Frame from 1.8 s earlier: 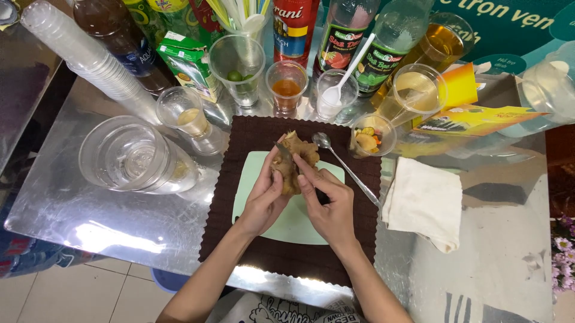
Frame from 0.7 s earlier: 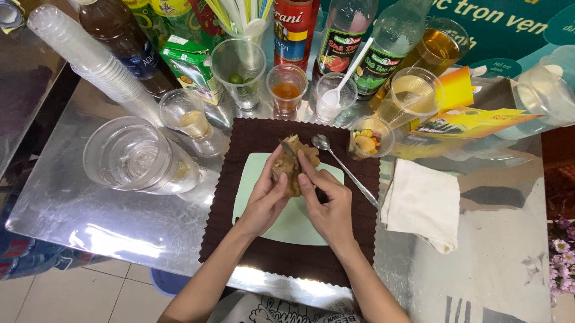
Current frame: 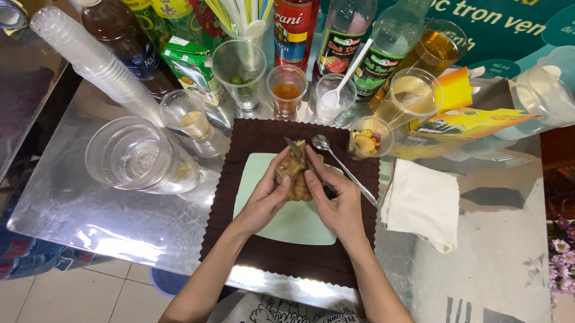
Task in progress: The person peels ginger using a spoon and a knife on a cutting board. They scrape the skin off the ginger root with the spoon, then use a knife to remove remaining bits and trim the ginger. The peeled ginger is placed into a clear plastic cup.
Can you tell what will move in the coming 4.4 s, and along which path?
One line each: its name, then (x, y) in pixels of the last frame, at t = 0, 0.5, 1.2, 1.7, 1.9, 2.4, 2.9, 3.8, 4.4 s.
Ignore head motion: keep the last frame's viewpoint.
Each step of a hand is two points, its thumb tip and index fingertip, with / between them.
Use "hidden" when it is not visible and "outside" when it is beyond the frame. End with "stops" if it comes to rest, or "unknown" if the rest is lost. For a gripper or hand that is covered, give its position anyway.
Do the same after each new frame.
knobby ginger root: (296, 171) (299, 181) (280, 177) (270, 180) (279, 186) (284, 193) (287, 194) (289, 196) (290, 201)
small knife with dark brown handle: (312, 170) (318, 172) (328, 172) (334, 190) (340, 185) (318, 191) (328, 187) (331, 206) (327, 209)
left hand: (288, 176)/(291, 146) (289, 179)/(295, 150) (263, 158)/(278, 147) (265, 158)/(275, 156) (285, 173)/(287, 158) (300, 189)/(297, 168) (299, 184)/(302, 170) (295, 182)/(296, 181) (298, 189)/(298, 184)
right hand: (305, 170)/(303, 148) (311, 173)/(308, 152) (330, 174)/(323, 155) (333, 204)/(313, 186) (336, 191)/(331, 170) (313, 191)/(310, 165) (330, 189)/(323, 171) (323, 213)/(324, 184) (324, 211)/(319, 189)

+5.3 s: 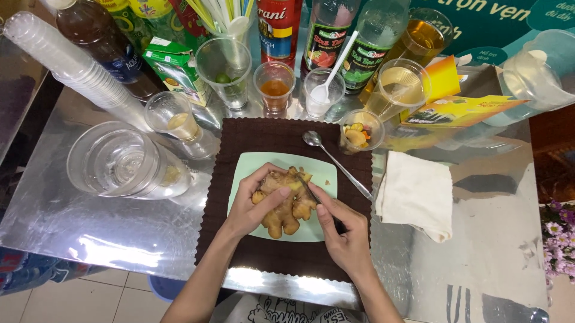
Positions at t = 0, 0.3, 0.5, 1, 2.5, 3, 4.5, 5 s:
knobby ginger root: (283, 202) (283, 202) (283, 202) (279, 208) (283, 219) (280, 210) (278, 206) (281, 211)
left hand: (288, 189)/(290, 181) (285, 188)/(287, 181) (287, 189)/(287, 182) (280, 194)/(281, 186) (280, 203)/(283, 198) (280, 199)/(286, 183) (285, 189)/(281, 184) (285, 196)/(276, 190)
right hand: (318, 208)/(310, 186) (323, 209)/(316, 178) (318, 209)/(312, 182) (314, 211)/(307, 185) (315, 215)/(308, 186) (325, 206)/(315, 183) (317, 223)/(317, 207) (317, 216)/(312, 196)

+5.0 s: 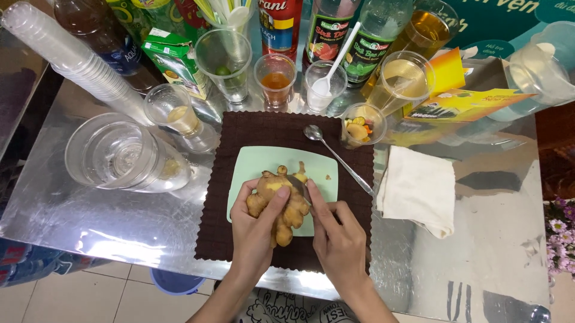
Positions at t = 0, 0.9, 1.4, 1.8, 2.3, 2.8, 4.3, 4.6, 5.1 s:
left hand: (285, 189)/(276, 183) (284, 193)/(274, 183) (281, 192)/(274, 183) (284, 193)/(275, 186) (284, 195)/(275, 188) (282, 193)/(274, 188) (281, 193)/(289, 182) (271, 188)/(287, 186) (267, 187)/(280, 175)
right hand: (317, 210)/(311, 189) (315, 218)/(306, 193) (315, 219)/(310, 186) (315, 215)/(309, 186) (314, 215)/(308, 187) (310, 213)/(306, 184) (319, 203)/(315, 173) (322, 205)/(314, 178) (322, 209)/(310, 184)

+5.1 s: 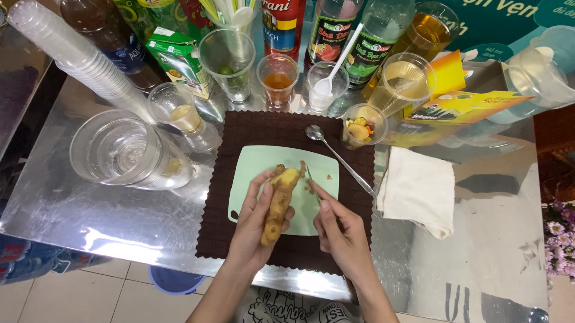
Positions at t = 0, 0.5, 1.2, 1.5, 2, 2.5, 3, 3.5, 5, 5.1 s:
knobby ginger root: (279, 205) (277, 206) (278, 206) (280, 208) (281, 207) (288, 212) (300, 218) (276, 224) (290, 172) (289, 173)
small knife with dark brown handle: (321, 199) (313, 221) (312, 217) (310, 214) (310, 212) (312, 212) (320, 202) (329, 205) (306, 180) (305, 178)
left hand: (268, 183)/(280, 172) (281, 198)/(276, 171) (286, 200)/(276, 172) (288, 201)/(274, 172) (292, 202)/(274, 172) (290, 201)/(280, 178) (301, 211)/(296, 190) (252, 203)/(302, 202) (259, 165)/(289, 128) (258, 165)/(290, 131)
right hand: (321, 206)/(310, 181) (306, 221)/(298, 192) (307, 219)/(303, 188) (307, 216)/(302, 189) (306, 216)/(303, 188) (307, 214)/(307, 185) (316, 208)/(318, 181) (323, 205)/(315, 191) (303, 176)/(298, 152) (303, 177)/(298, 156)

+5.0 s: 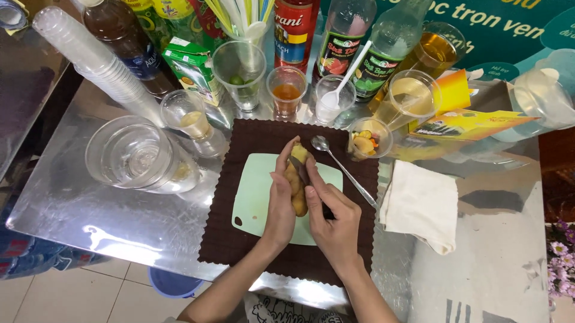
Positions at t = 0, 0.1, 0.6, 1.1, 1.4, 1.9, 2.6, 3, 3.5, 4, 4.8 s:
knobby ginger root: (296, 181) (295, 182) (298, 188) (303, 182) (310, 188) (292, 181) (282, 181) (282, 182) (286, 181) (291, 184) (298, 187)
small knife with dark brown handle: (311, 189) (311, 188) (313, 191) (325, 208) (327, 212) (306, 237) (303, 242) (302, 241) (302, 234) (307, 229) (330, 205)
left hand: (267, 174)/(297, 138) (266, 173)/(297, 141) (276, 178)/(296, 144) (322, 222)/(293, 145) (291, 211)/(306, 172) (254, 163)/(288, 132) (228, 173)/(275, 145) (230, 174)/(274, 147) (235, 174)/(280, 147) (242, 172)/(288, 150) (252, 157)/(312, 146)
right hand: (308, 186)/(304, 162) (308, 187)/(304, 166) (313, 189)/(306, 177) (327, 214)/(307, 204) (324, 216)/(315, 188) (307, 235)/(300, 210) (301, 240)/(298, 219) (302, 240)/(297, 218) (300, 235)/(297, 215) (302, 231)/(300, 210) (293, 216)/(321, 201)

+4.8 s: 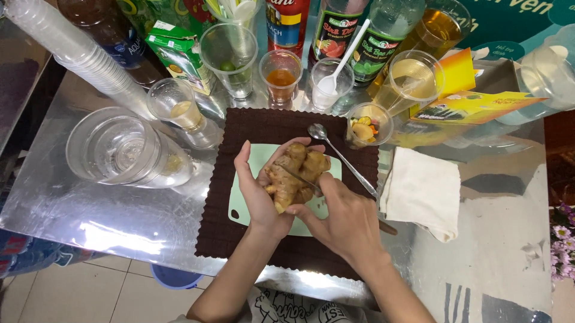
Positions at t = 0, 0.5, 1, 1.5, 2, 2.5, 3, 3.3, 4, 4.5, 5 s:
knobby ginger root: (293, 177) (296, 173) (295, 177) (300, 178) (299, 175) (300, 172) (300, 166) (293, 162) (284, 167) (262, 178) (263, 180)
small knife with dark brown handle: (327, 195) (325, 206) (341, 198) (347, 200) (344, 204) (342, 198) (343, 197) (340, 187) (339, 183) (303, 205) (301, 201)
left hand: (242, 146)/(307, 133) (246, 143)/(308, 138) (248, 145)/(308, 144) (253, 146)/(309, 145) (252, 145)/(308, 143) (252, 142)/(309, 139) (266, 138)/(309, 134) (259, 141)/(283, 133) (273, 161)/(288, 136) (251, 187)/(240, 143) (248, 182)/(245, 148)
right hand: (288, 207)/(318, 190) (287, 211)/(316, 209) (285, 212)/(319, 185) (294, 211)/(329, 194) (294, 208)/(331, 206) (296, 203)/(329, 201) (297, 200)/(331, 201) (301, 194)/(326, 188) (332, 191)/(334, 153) (300, 211)/(302, 180) (299, 206)/(300, 177)

